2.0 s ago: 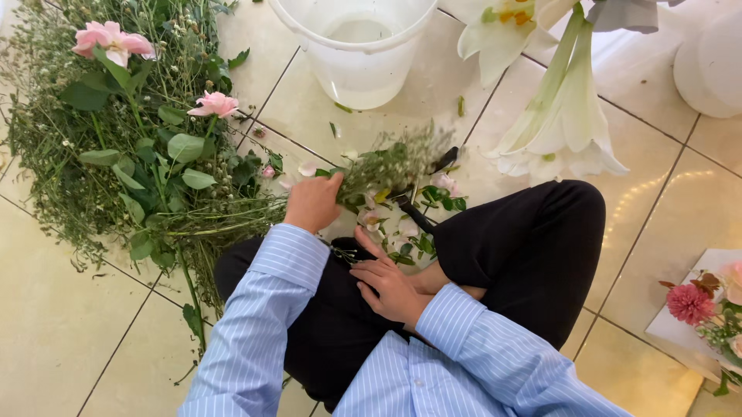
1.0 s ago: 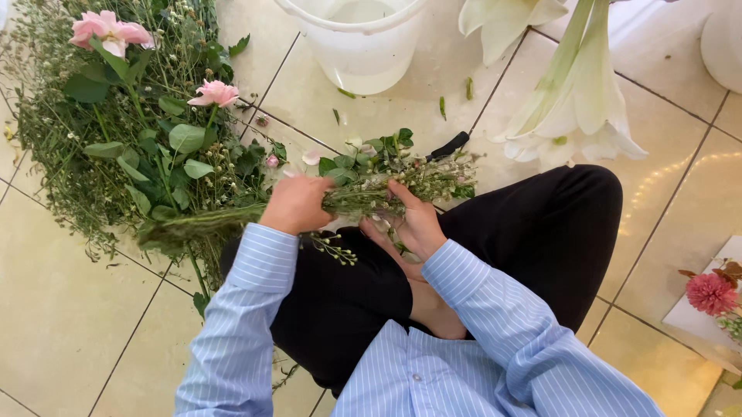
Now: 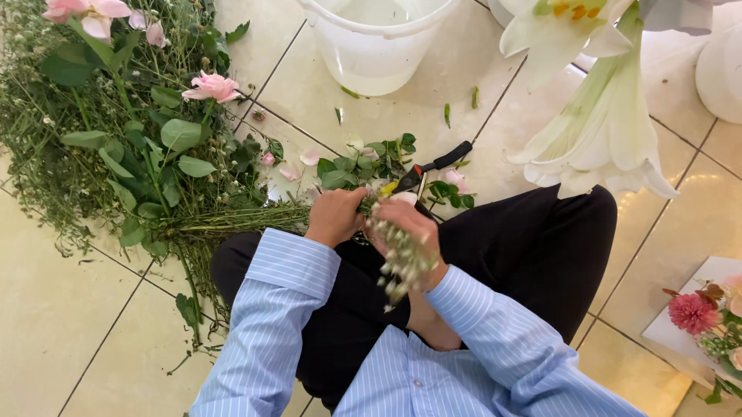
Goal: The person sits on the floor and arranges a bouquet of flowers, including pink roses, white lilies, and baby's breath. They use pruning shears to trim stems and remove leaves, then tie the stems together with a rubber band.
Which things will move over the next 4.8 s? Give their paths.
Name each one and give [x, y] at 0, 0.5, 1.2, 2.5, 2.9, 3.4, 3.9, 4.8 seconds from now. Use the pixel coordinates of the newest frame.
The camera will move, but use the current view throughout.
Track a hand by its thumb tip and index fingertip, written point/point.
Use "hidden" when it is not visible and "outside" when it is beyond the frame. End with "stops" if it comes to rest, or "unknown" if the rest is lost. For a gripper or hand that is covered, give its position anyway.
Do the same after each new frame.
bunch of baby's breath: [319, 218] [321, 216] [381, 222] [359, 210] [355, 213] [332, 225] [217, 200] [287, 220]
left hand: [357, 215]/[364, 198] [349, 208]/[358, 195] [423, 221]/[412, 205] [306, 199]/[295, 183] [323, 203]/[309, 192] [294, 222]/[302, 219] [151, 262]/[164, 251] [275, 242]/[260, 209]
right hand: [370, 227]/[370, 214] [356, 261]/[350, 259] [429, 275]/[430, 243] [466, 192]/[448, 192] [460, 189]/[443, 193] [435, 198]/[404, 205] [413, 226]/[394, 226] [401, 211]/[395, 204]

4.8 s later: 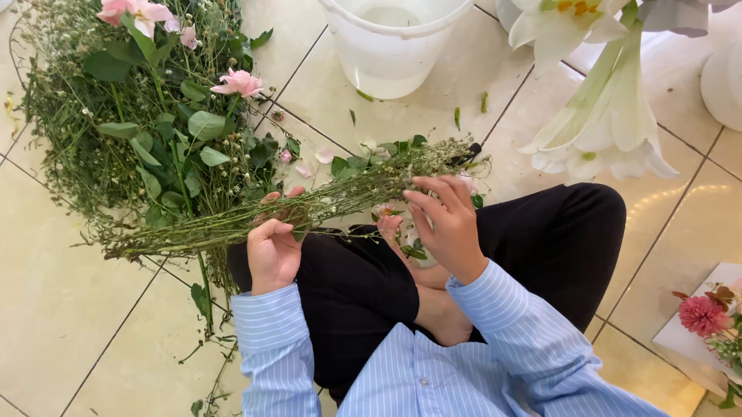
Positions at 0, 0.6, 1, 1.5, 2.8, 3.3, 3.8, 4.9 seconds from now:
bunch of baby's breath: [304, 208] [326, 191] [333, 196] stops
left hand: [291, 229]/[278, 197] [368, 220]/[357, 188] [385, 213]/[387, 211] [385, 219]/[383, 223] [357, 192]/[354, 187] [380, 205]/[375, 200] [373, 202]/[370, 202] [372, 203]/[374, 201]
right hand: [413, 199]/[407, 193] [401, 191]/[401, 194] [409, 211]/[406, 212] [423, 218]/[425, 214] [376, 283]/[369, 291] [402, 269]/[394, 260] [417, 221]/[421, 190] [387, 233]/[392, 206]

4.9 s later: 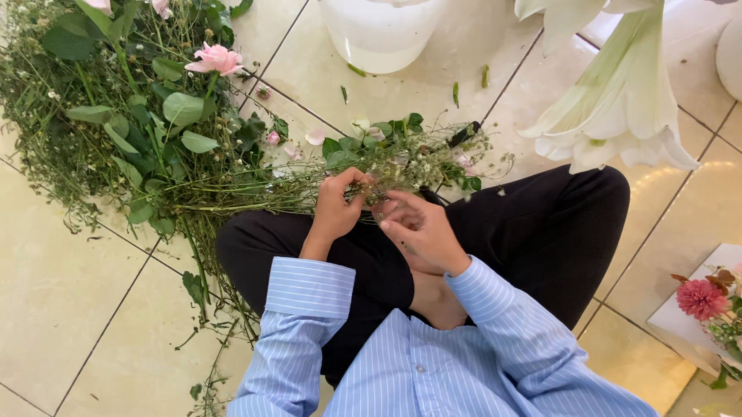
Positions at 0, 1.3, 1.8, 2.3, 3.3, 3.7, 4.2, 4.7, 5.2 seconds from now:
left hand: [366, 189]/[368, 187] [382, 191]/[383, 194] [386, 194]/[387, 197] [389, 197]/[389, 199] [382, 191]/[383, 188] [378, 190]/[382, 192] [378, 184]/[378, 184] [378, 186]/[378, 186] [360, 169]/[365, 178]
right hand: [382, 222]/[387, 192] [451, 173]/[458, 173] [404, 191]/[404, 189] [413, 203]/[417, 208] [388, 186]/[394, 189] [380, 196]/[394, 203] [453, 175]/[448, 193] [414, 182]/[415, 180] [390, 236]/[394, 237]

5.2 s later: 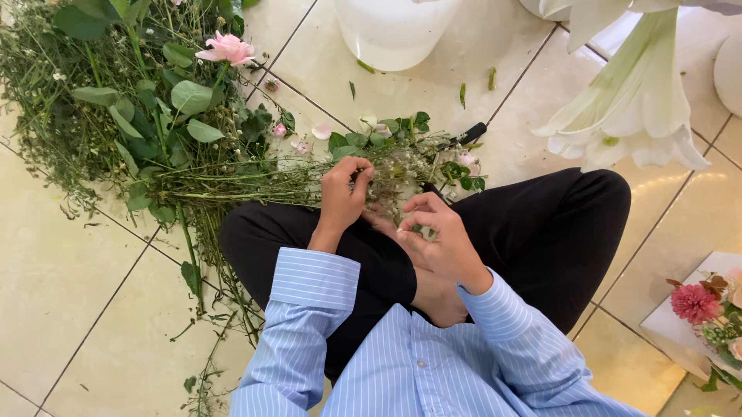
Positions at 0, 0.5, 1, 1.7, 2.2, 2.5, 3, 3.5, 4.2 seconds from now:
left hand: [369, 165]/[372, 174] [361, 164]/[366, 171] [366, 168]/[372, 172] [369, 167]/[375, 173] [376, 170]/[379, 176] [378, 171]/[379, 176] [383, 171]/[383, 176] [368, 168]/[373, 170] [396, 195]/[397, 187]
right hand: [398, 231]/[401, 233] [429, 186]/[427, 201] [402, 186]/[396, 177] [406, 198]/[403, 192] [410, 214]/[417, 206] [409, 218]/[411, 215] [413, 219]/[416, 223] [421, 198]/[424, 195] [399, 191]/[397, 191]

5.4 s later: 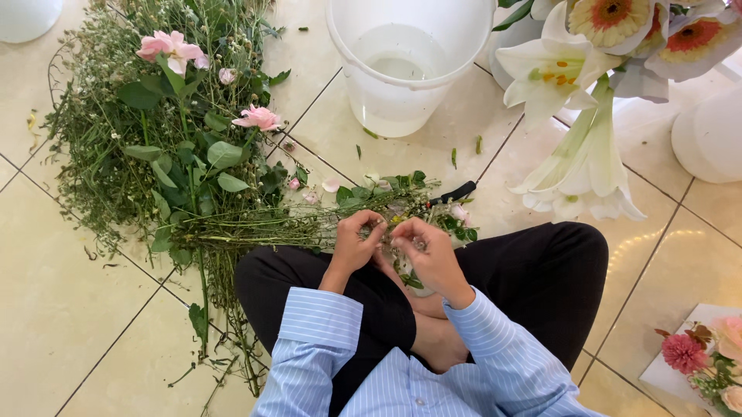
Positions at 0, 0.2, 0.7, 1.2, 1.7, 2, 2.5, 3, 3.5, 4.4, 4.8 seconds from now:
left hand: [384, 223]/[382, 225] [384, 224]/[387, 228] [394, 235]/[396, 235] [393, 234]/[394, 235] [384, 220]/[386, 226] [384, 223]/[387, 228] [384, 225]/[386, 227] [398, 246]/[401, 241] [393, 246]/[397, 245] [392, 238]/[392, 243] [393, 238]/[395, 237]
right hand: [396, 241]/[391, 238] [392, 233]/[400, 210] [398, 235]/[397, 233] [395, 244]/[401, 245] [390, 268]/[389, 264] [426, 229]/[416, 227] [414, 248]/[407, 226] [408, 238]/[403, 236] [405, 240]/[402, 242] [398, 235]/[396, 240] [405, 230]/[398, 231]

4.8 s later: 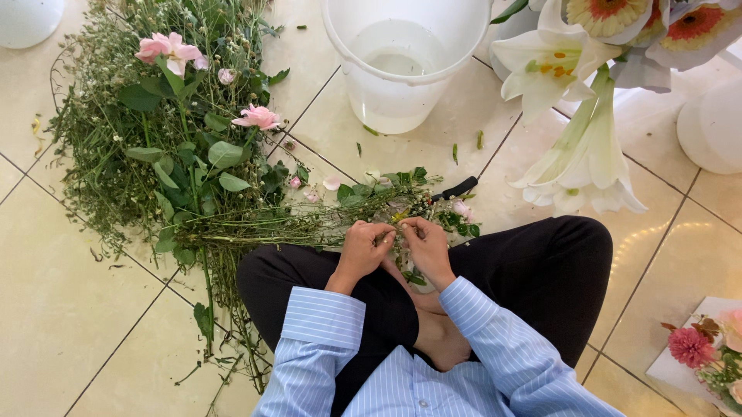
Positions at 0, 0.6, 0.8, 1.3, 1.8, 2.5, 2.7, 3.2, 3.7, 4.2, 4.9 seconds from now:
left hand: [394, 234]/[397, 234] [394, 231]/[397, 234] [393, 234]/[392, 238] [394, 235]/[390, 241] [393, 233]/[392, 238] [371, 213]/[385, 226] [351, 213]/[379, 219] [375, 215]/[372, 205] [385, 221]/[388, 214] [391, 224]/[391, 220] [396, 229]/[398, 229]
right hand: [406, 227]/[399, 228] [402, 227]/[395, 227] [402, 232]/[397, 234] [402, 233]/[396, 234] [404, 234]/[394, 234] [424, 203]/[422, 215] [416, 206]/[416, 203] [402, 199]/[402, 194] [417, 217]/[406, 212] [406, 223]/[405, 221] [408, 227]/[405, 228]

